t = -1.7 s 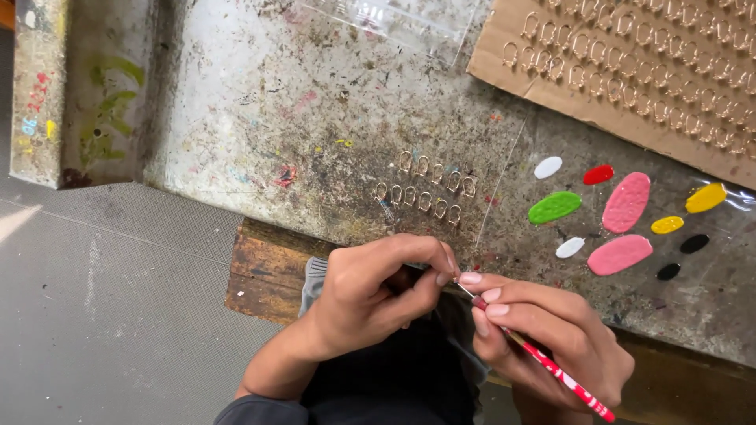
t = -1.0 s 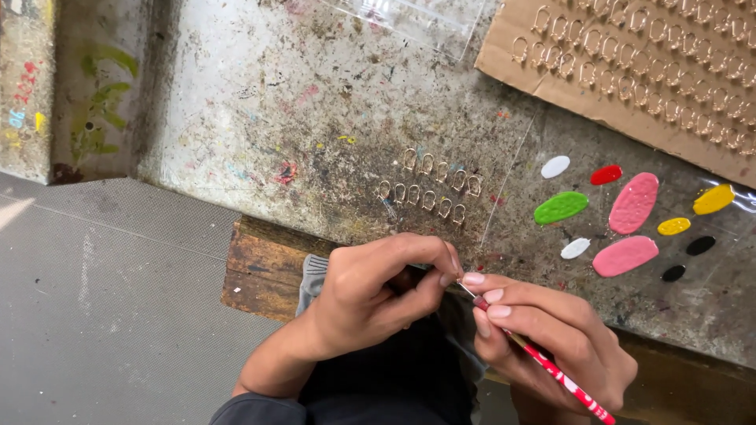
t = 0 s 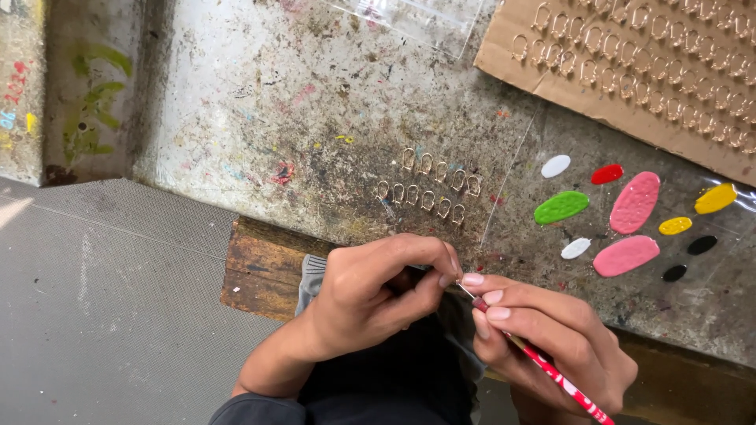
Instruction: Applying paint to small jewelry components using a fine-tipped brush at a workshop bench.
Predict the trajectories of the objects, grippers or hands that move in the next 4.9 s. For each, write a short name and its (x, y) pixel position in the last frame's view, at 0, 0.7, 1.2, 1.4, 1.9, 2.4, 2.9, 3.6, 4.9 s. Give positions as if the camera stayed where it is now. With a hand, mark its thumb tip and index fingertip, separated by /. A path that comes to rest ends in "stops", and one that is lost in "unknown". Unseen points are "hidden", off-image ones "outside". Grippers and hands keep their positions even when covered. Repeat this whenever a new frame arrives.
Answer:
red fine-tipped paintbrush: (540, 360) (541, 362) (540, 361) (539, 361) (537, 360) (548, 376) (674, 408) (557, 370) (539, 359)
right hand: (478, 309)/(495, 315) (480, 319)/(498, 316) (480, 313)/(499, 317) (481, 314)/(497, 315) (477, 313)/(496, 317) (493, 336)/(515, 334) (648, 356)/(677, 375) (495, 316)/(514, 323) (483, 315)/(499, 312)

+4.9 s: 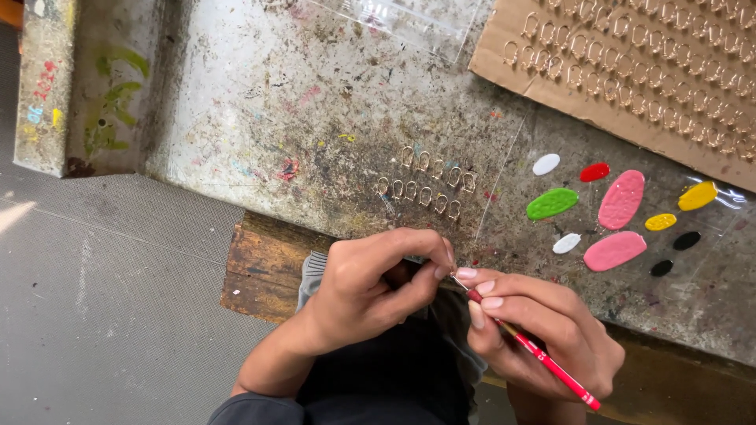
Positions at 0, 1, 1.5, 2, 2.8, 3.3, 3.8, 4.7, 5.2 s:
red fine-tipped paintbrush: (529, 346) (529, 346) (536, 356) (613, 398) outside outside (740, 254) (754, 263) (541, 342)
small gold earring: (451, 273) (452, 273) (453, 274) (450, 271) (411, 259) (439, 273) (447, 278) (452, 270) (453, 268)
left hand: (440, 264)/(441, 262) (439, 263)/(441, 262) (440, 263)/(443, 262) (435, 259)/(439, 265) (406, 244)/(400, 266) (430, 261)/(428, 263) (439, 273)/(437, 275) (438, 269)/(429, 268) (438, 272)/(434, 264)
right hand: (476, 305)/(491, 303) (478, 305)/(491, 305) (486, 318)/(499, 313) (587, 353)/(596, 365) outside outside (681, 208)/(695, 215) (681, 210)/(710, 222) (483, 295)/(501, 302)

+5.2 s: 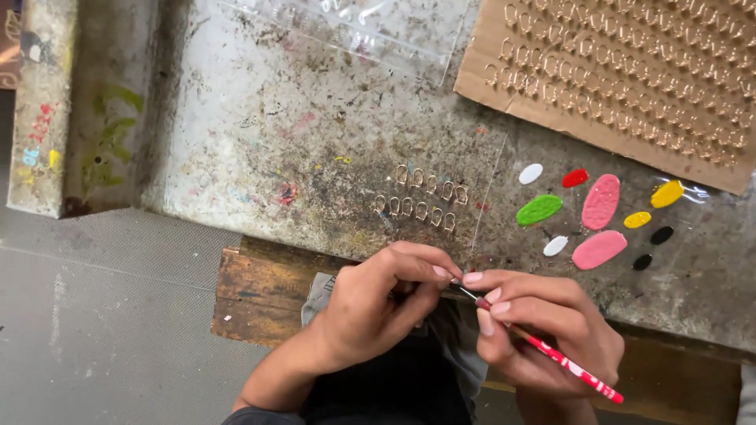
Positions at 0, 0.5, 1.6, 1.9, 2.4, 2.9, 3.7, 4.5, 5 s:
red fine-tipped paintbrush: (541, 345) (536, 340) (534, 342) (532, 342) (532, 342) (537, 343) (564, 369) (668, 399) (744, 404)
small gold earring: (452, 280) (456, 276) (456, 277) (455, 276) (454, 277) (455, 279) (456, 294) (468, 296) (466, 288)
left hand: (437, 285)/(434, 278) (443, 285)/(439, 274) (443, 284)/(438, 275) (443, 284)/(438, 275) (442, 283)/(438, 276) (440, 283)/(438, 274) (440, 283)/(446, 282) (446, 282)/(450, 283) (439, 278)/(443, 284)
right hand: (483, 304)/(501, 309) (482, 304)/(497, 306) (481, 305)/(497, 305) (480, 305)/(494, 306) (480, 304)/(495, 307) (483, 306)/(498, 308) (510, 328)/(526, 330) (630, 346)/(648, 357) (731, 357)/(743, 378)

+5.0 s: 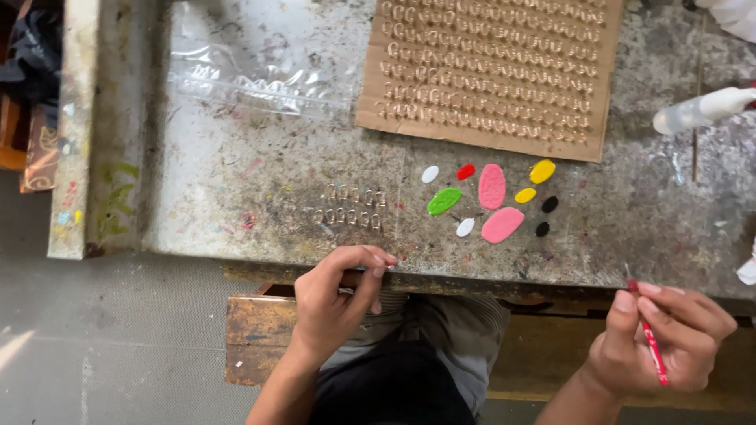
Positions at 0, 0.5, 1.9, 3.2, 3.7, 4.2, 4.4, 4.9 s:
red fine-tipped paintbrush: (648, 332) outside (679, 314) (682, 303) (696, 300) (672, 313) (679, 319) outside
small gold earring: (389, 267) (387, 270) outside outside stops
left hand: (374, 266)/(376, 269) (376, 268)/(371, 268) outside outside (349, 8)/(356, 15) (326, 187)/(333, 189) (331, 186)/(334, 192) (327, 191)/(332, 189)
right hand: (628, 293)/(646, 311) outside (695, 286)/(697, 294) (690, 281)/(692, 285) (695, 280)/(684, 284) (690, 286)/(692, 291) (704, 291)/(697, 298) outside

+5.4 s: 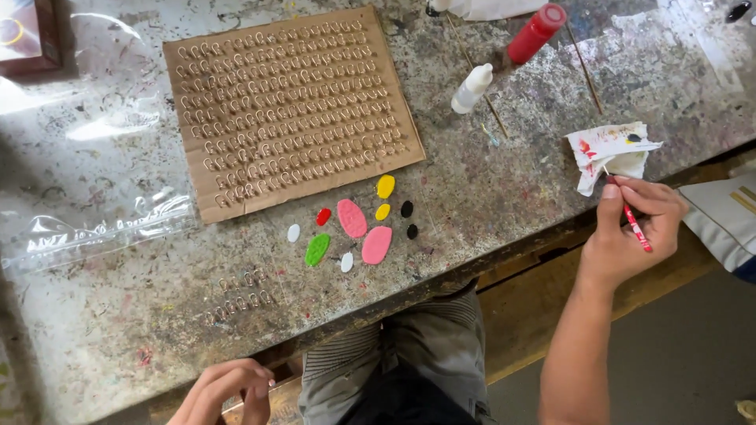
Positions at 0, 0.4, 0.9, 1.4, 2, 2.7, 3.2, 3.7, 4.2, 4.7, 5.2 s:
red fine-tipped paintbrush: (628, 213) (612, 213) (604, 220) (600, 255) (446, 248) (475, 225) (460, 238) (456, 238) (470, 239) (476, 242) (349, 358)
small gold earring: (270, 382) (277, 367) (280, 368) (285, 365) (286, 355) (284, 363) (284, 361) (286, 360) (287, 359) (285, 358) (277, 352)
left hand: (257, 373)/(269, 377) (264, 360)/(277, 370) (273, 358)/(277, 370) (277, 364)/(271, 364) (280, 356)/(273, 360) (280, 361)/(267, 369) (279, 358)/(267, 362) (283, 357)/(270, 361) (283, 356)/(270, 362) (278, 356)/(266, 361) (269, 353)/(257, 359)
right hand: (619, 182)/(623, 198) (600, 180)/(603, 194) (601, 191)/(606, 206) (591, 232)/(608, 234) (412, 241)/(429, 235) (445, 218)/(452, 220) (430, 230)/(438, 230) (426, 229)/(436, 230) (437, 231)/(448, 232) (442, 234)/(457, 234) (312, 362)/(321, 354)

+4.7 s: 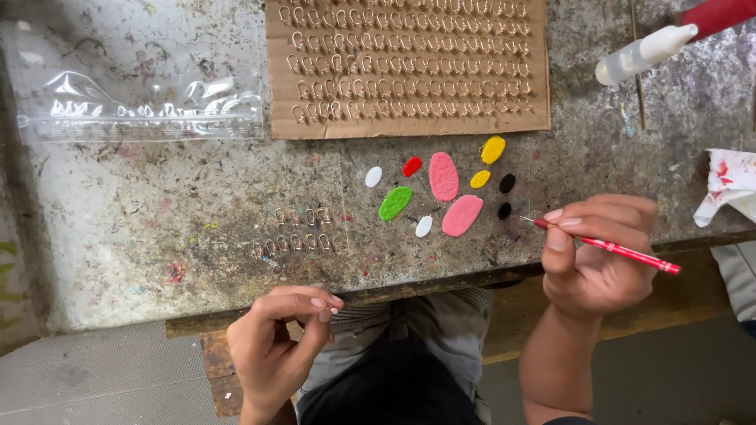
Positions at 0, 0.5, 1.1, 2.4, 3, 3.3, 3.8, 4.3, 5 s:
red fine-tipped paintbrush: (602, 244) (427, 338) (397, 326) (388, 329) stops
left hand: (325, 306)/(315, 310) (320, 301)/(309, 306) (318, 309)/(312, 306) (315, 309)/(310, 304) (313, 313)/(308, 307) stops
right hand: (559, 224)/(575, 227) (377, 328)/(392, 324) (352, 308)/(361, 312) (344, 316)/(356, 311) (347, 322)/(357, 315) stops

